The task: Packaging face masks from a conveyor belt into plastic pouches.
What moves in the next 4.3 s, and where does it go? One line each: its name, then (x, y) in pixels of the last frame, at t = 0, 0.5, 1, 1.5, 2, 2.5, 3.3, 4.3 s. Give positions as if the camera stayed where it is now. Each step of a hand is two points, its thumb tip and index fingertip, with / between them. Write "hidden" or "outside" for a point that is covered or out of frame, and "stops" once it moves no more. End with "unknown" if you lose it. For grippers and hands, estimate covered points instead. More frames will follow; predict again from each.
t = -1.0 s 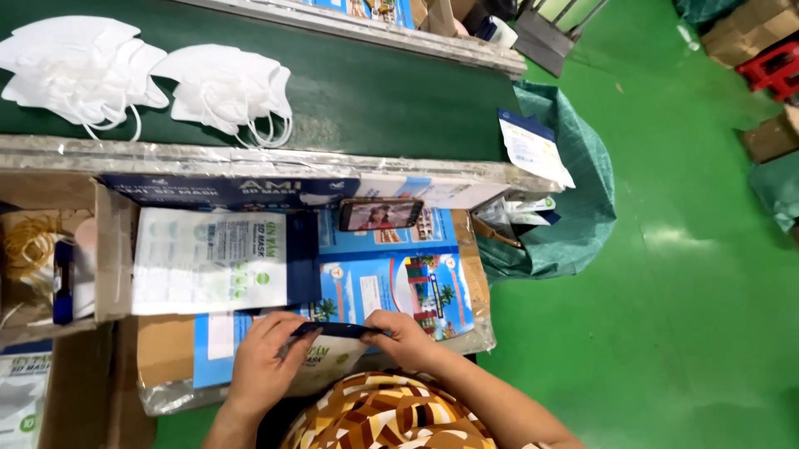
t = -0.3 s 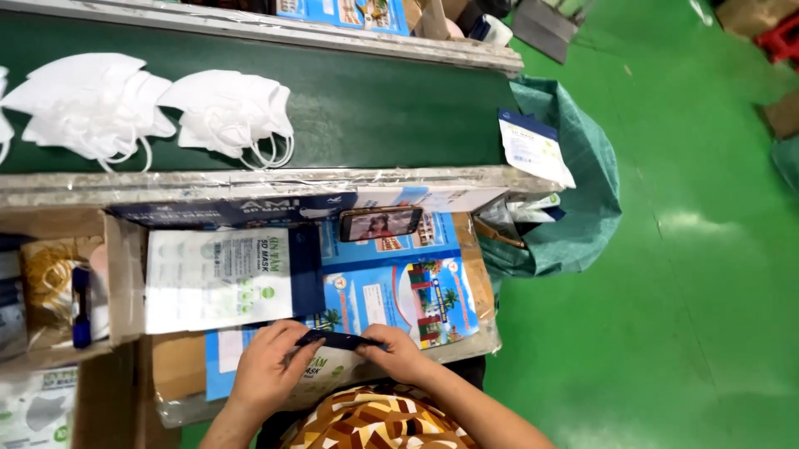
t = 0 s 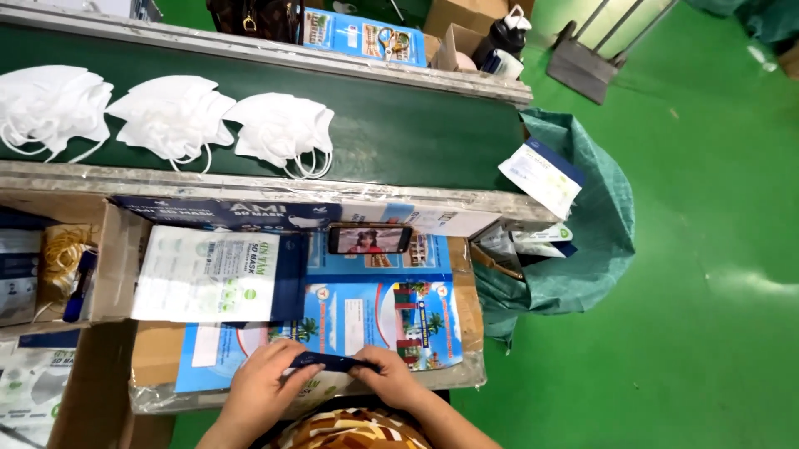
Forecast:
white and navy mask pouch: (323, 378) (328, 386) (323, 386) (478, 175) hidden hidden hidden hidden
stack of white face masks: (283, 128) (283, 128) (283, 128) (283, 128) (354, 136) (362, 304) (411, 306) (373, 317)
white and navy mask pouch: (222, 276) (222, 276) (222, 276) (222, 276) (222, 276) (222, 276) (249, 291) (345, 337)
left hand: (312, 366)/(308, 354) (319, 370)/(315, 363) (311, 371)/(304, 365) (338, 209)/(319, 173) (349, 152)/(349, 137) (325, 307)/(291, 255) (307, 293)/(302, 276) (352, 300)/(341, 280)
right hand: (353, 372)/(353, 370) (356, 377)/(355, 375) (358, 377)/(355, 373) (442, 276)/(429, 267) (395, 307)/(388, 297) (385, 309)/(383, 286) (408, 311)/(405, 304) (371, 339)/(363, 330)

